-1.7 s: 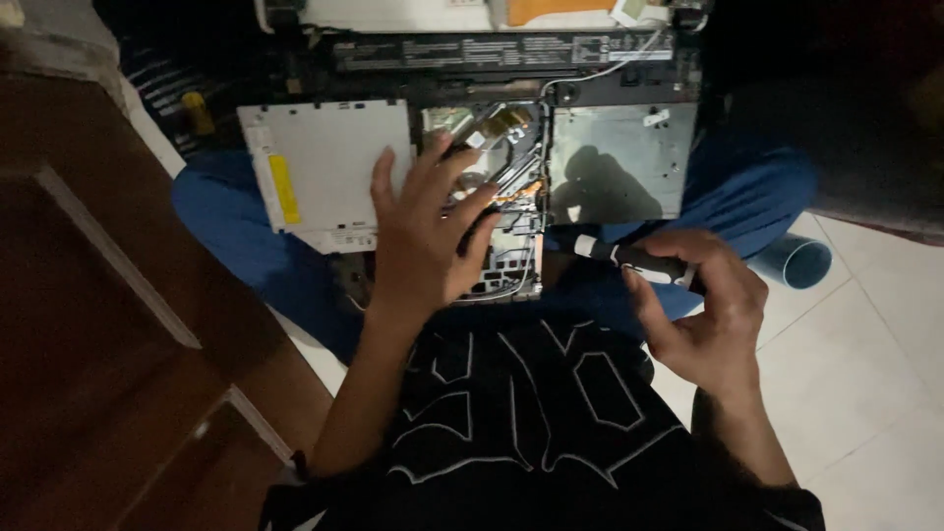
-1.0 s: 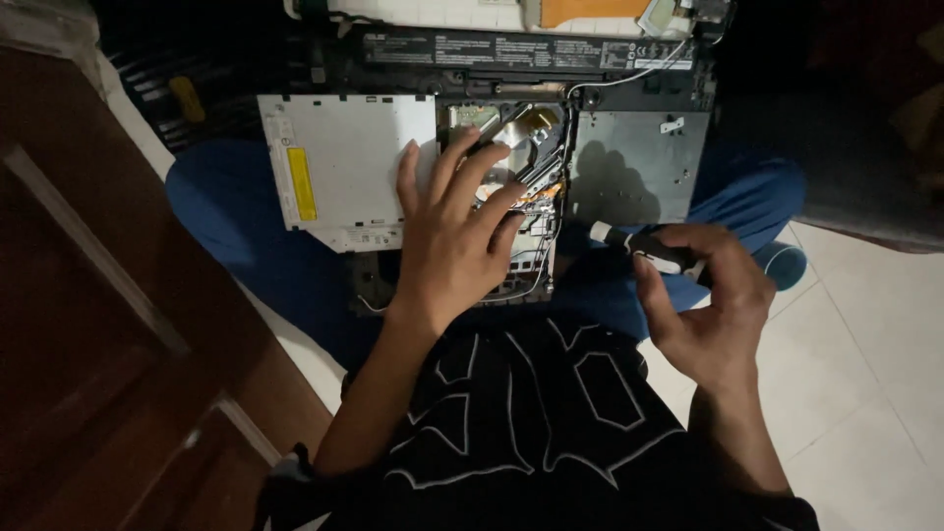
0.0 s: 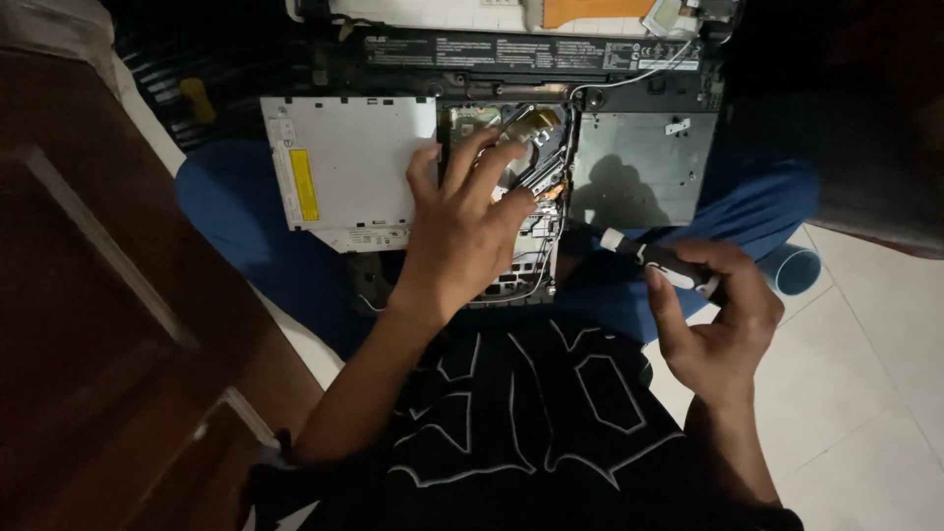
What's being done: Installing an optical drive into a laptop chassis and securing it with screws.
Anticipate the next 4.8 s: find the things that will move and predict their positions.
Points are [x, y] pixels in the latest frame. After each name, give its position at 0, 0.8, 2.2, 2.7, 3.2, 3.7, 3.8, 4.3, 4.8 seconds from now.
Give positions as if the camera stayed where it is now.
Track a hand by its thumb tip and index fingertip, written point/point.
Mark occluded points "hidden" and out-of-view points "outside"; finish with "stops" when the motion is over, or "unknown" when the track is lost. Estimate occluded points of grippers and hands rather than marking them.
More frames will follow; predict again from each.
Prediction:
black and white screwdriver: [653, 260] [655, 279] [633, 281] [604, 247] [599, 244] [593, 244] [593, 245] [594, 243] [557, 233]
left hand: [511, 211]/[514, 215] [534, 204]/[510, 202] [514, 201]/[514, 199] [513, 199]/[513, 202] [515, 202]/[514, 202] [510, 199]/[513, 207] [509, 200]/[513, 207] [507, 197]/[513, 205] [505, 206]/[510, 203]
right hand: [650, 272]/[682, 252] [654, 284]/[679, 270] [629, 287]/[655, 269] [599, 251]/[622, 236] [597, 247]/[619, 232] [590, 253]/[612, 238] [590, 252]/[610, 237] [592, 249]/[612, 234] [553, 225]/[572, 218]

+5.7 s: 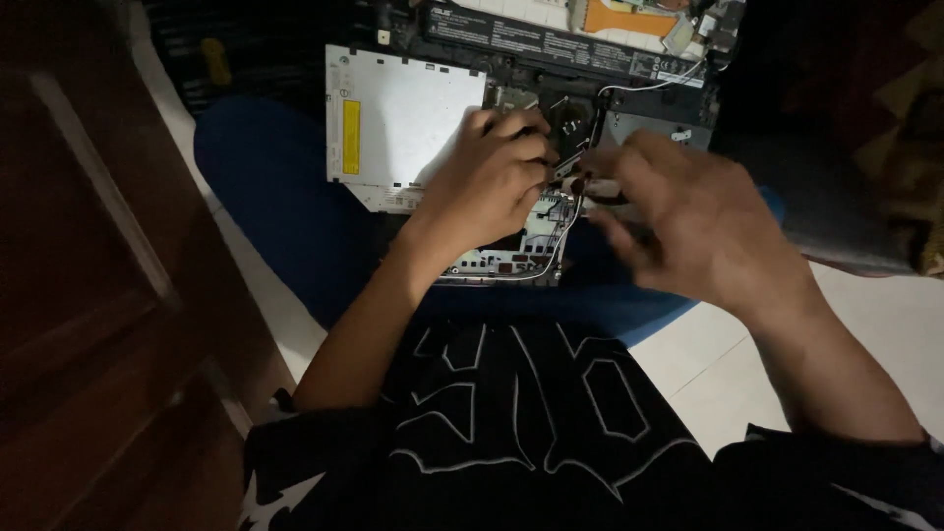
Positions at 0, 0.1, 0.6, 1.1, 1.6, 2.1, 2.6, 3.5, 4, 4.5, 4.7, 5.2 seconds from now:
black and white screwdriver: [605, 189] [606, 184] [605, 184] [609, 190] [614, 198] [632, 210] [642, 222] [693, 243] [717, 261] [708, 255] [698, 254] [681, 253]
silver optical drive with yellow label and open tray: [448, 139] [450, 138] [449, 136] [452, 139] [450, 138] [453, 137] [455, 138] [471, 127] [462, 130] [459, 126] [451, 128] [449, 135]
left hand: [540, 185]/[538, 187] [541, 186]/[532, 194] [537, 183]/[541, 183] [539, 184]/[539, 194] [538, 184]/[533, 197] [543, 179]/[545, 186] [545, 179]/[555, 183] [627, 188]/[613, 193] [624, 180]/[625, 178] [546, 159]/[558, 139] [540, 147]/[544, 113] [547, 140]/[526, 88]
right hand: [605, 217]/[596, 162] [600, 183]/[620, 144] [586, 229]/[605, 166] [638, 218]/[628, 157] [627, 212]/[639, 171] [626, 232]/[656, 184] [647, 232]/[674, 206] [692, 251]/[720, 239] [727, 266]/[750, 256] [715, 265]/[746, 250] [706, 264]/[737, 249] [683, 262]/[716, 248]

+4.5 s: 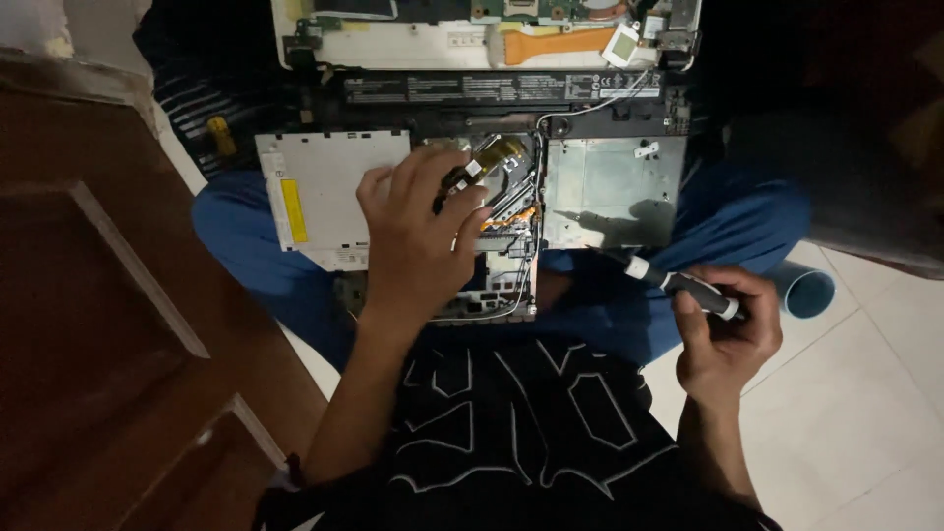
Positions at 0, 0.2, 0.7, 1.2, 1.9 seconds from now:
black and white screwdriver: [674, 283] [662, 283] [640, 286] [627, 259] [626, 264]
left hand: [481, 212]/[486, 194] [476, 200]/[469, 171] [488, 189]/[453, 147] [482, 183]/[470, 159] [472, 181]/[475, 170]
right hand: [682, 293]/[712, 276] [671, 293]/[702, 276] [644, 295]/[673, 279] [630, 272]/[663, 253] [630, 279]/[662, 260]

